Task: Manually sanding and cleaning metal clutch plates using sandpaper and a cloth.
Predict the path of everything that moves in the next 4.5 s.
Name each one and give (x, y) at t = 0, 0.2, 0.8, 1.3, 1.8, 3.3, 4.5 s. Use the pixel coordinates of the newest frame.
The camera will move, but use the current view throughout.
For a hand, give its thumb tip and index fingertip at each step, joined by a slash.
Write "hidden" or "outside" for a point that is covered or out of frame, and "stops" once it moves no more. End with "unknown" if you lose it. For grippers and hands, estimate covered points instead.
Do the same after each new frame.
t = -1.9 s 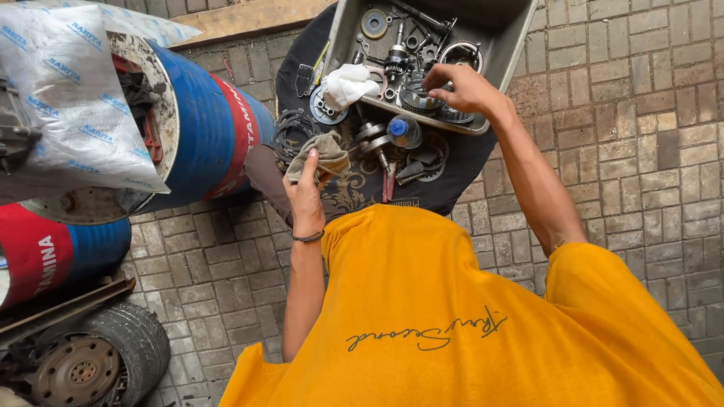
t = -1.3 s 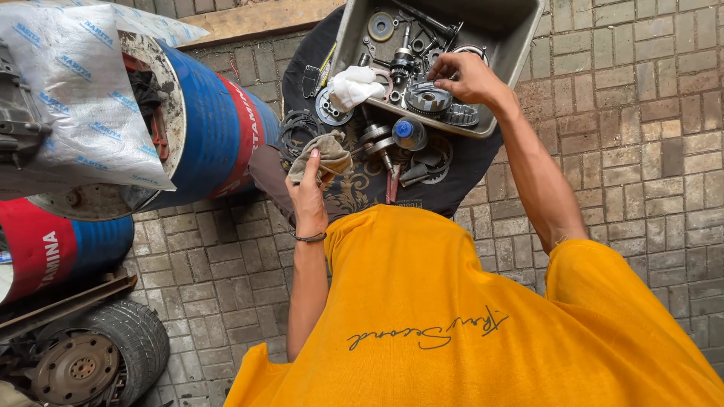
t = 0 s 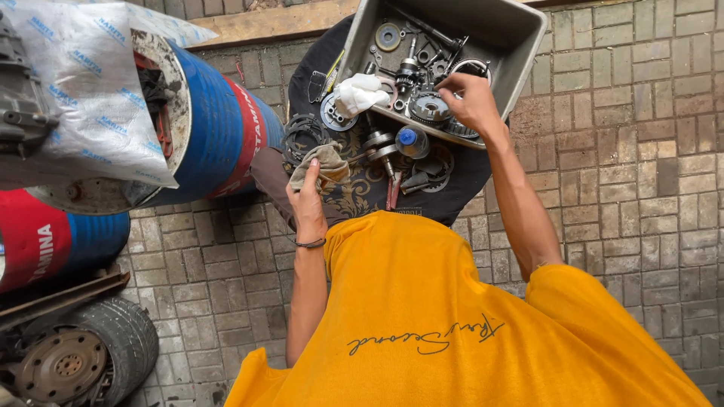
dirty beige cloth: (320, 167) (328, 171) (363, 175) stops
left hand: (320, 149)/(295, 163) (316, 154)/(298, 164) (362, 143)/(359, 135) (415, 75)/(412, 73) (410, 51)/(408, 52) (428, 142)/(385, 114) (441, 135)/(417, 108)
right hand: (439, 94)/(437, 88) (456, 105)/(453, 105) (446, 164)/(455, 158) (447, 163)/(451, 159) (448, 161)/(451, 158) (455, 156)/(455, 155) (472, 154)/(472, 149)

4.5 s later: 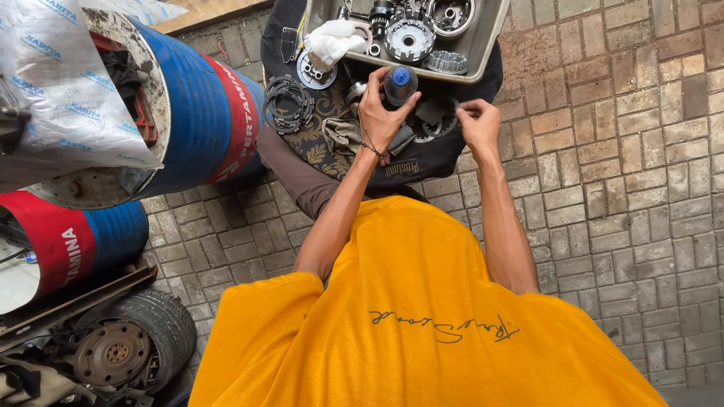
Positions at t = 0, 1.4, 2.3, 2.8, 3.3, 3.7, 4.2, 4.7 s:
toothed metal clutch plate ring: (434, 118) (314, 143) (303, 140) (352, 162) (359, 161) (346, 147) (342, 164) (329, 173)
folded maroon sandpaper: (430, 113) (397, 140) (420, 141) (418, 139) (424, 135) (419, 161) (418, 152) (428, 146)
left hand: (419, 96)/(391, 70) (286, 139)/(297, 105) (266, 122)/(300, 90) (340, 136)/(378, 113) (343, 135)/(384, 111) (316, 129)/(339, 85) (317, 146)/(339, 117) (301, 154)/(323, 125)
right hand: (459, 114)/(459, 109) (399, 142)/(402, 145) (427, 143)/(423, 131) (430, 142)/(416, 112) (432, 129)/(425, 113) (419, 168)/(408, 154) (403, 169)/(387, 168) (408, 165)/(394, 167)

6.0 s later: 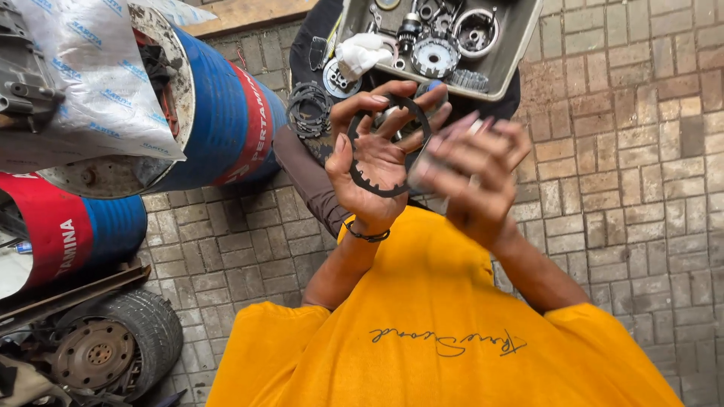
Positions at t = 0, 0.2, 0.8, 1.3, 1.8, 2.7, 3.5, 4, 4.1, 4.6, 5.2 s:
folded maroon sandpaper: (447, 150) (451, 143) (430, 180) (432, 183) (451, 166) (450, 162) (429, 186) (440, 180) (433, 189) (431, 195) (448, 166)
left hand: (351, 138)/(376, 108) (354, 135)/(380, 105) (357, 132)/(385, 109) (359, 131)/(390, 108) (358, 136)/(387, 111) (336, 119)/(363, 93) (347, 131)/(375, 103) (354, 134)/(384, 105) (352, 134)/(382, 105) (353, 128)/(385, 102) (356, 131)/(390, 105)
right hand: (433, 166)/(418, 170) (440, 164)/(421, 161) (415, 213)/(395, 207) (411, 219)/(399, 216) (436, 186)/(416, 190) (435, 173)/(445, 162) (425, 186)/(420, 180) (435, 173)/(433, 170) (427, 189)/(423, 189) (429, 196)/(422, 193) (445, 163)/(438, 164)

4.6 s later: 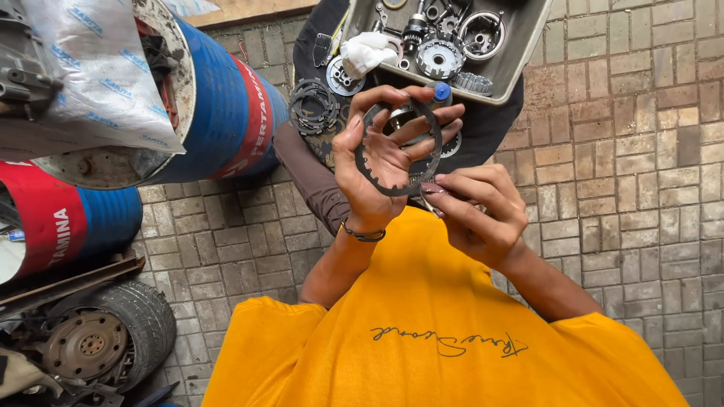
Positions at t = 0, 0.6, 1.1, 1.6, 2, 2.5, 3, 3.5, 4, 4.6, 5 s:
folded maroon sandpaper: (437, 196) (455, 167) (467, 156) (474, 154) (460, 166) (429, 181) (444, 164) (447, 152) (453, 147) (448, 159) (444, 175)
left hand: (361, 125)/(395, 100) (364, 129)/(400, 103) (362, 127)/(393, 102) (363, 123)/(397, 99) (370, 105)/(415, 94) (368, 129)/(386, 89) (368, 130)/(390, 99) (359, 133)/(381, 109) (356, 128)/(386, 106) (358, 130)/(391, 107) (365, 117)/(399, 102)
right hand: (434, 197)/(428, 193) (451, 163)/(445, 164) (458, 159)/(442, 160) (460, 145)/(453, 149) (445, 179)/(439, 163) (422, 181)/(410, 176) (423, 184)/(411, 184) (426, 170)/(416, 168) (433, 162)/(424, 165) (432, 178)/(418, 176) (419, 202)/(406, 204)

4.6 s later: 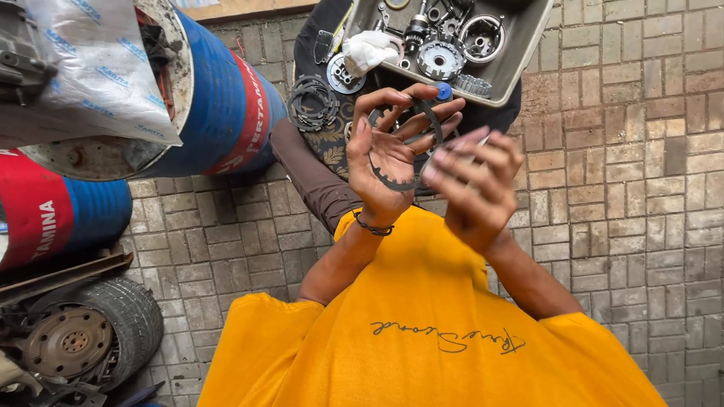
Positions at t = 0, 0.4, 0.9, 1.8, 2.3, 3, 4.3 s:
toothed metal clutch plate ring: (404, 144) (408, 144) (412, 149) (417, 149) (423, 147) (403, 139) (406, 141)
folded maroon sandpaper: (455, 155) (450, 171) (464, 165) (451, 172) (474, 141) (453, 145) (451, 160)
left hand: (367, 124)/(400, 101) (373, 111)/(409, 96) (380, 121)/(420, 104) (387, 119)/(429, 106) (389, 104)/(444, 93) (383, 119)/(412, 103) (375, 116)/(402, 103)
right hand: (438, 174)/(424, 172) (424, 198)/(412, 199) (438, 194)/(425, 194) (428, 203)/(413, 203) (448, 158)/(439, 159) (434, 163)/(425, 162) (429, 192)/(415, 189)

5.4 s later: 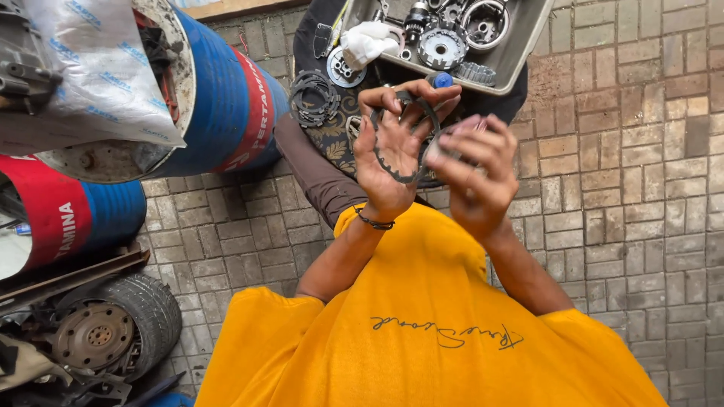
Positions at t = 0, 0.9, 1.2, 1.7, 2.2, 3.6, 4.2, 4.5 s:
toothed metal clutch plate ring: (405, 136) (399, 135) (398, 137) (400, 138) (400, 138) (393, 125) (412, 116) (399, 125)
folded maroon sandpaper: (455, 140) (445, 147) (442, 159) (449, 157) (448, 159) (508, 99) (460, 121) (456, 120)
left hand: (372, 121)/(394, 112) (349, 138)/(383, 118) (357, 149)/(387, 126) (357, 147)/(390, 127) (354, 142)/(387, 125) (326, 94)/(380, 89) (361, 103)/(386, 57) (347, 97)/(392, 82)
right hand: (431, 161)/(429, 161) (430, 178)/(417, 173) (425, 193)/(413, 189) (429, 185)/(415, 181) (434, 190)/(413, 188) (499, 114)/(495, 104) (443, 139)/(429, 136) (436, 156)/(417, 150)

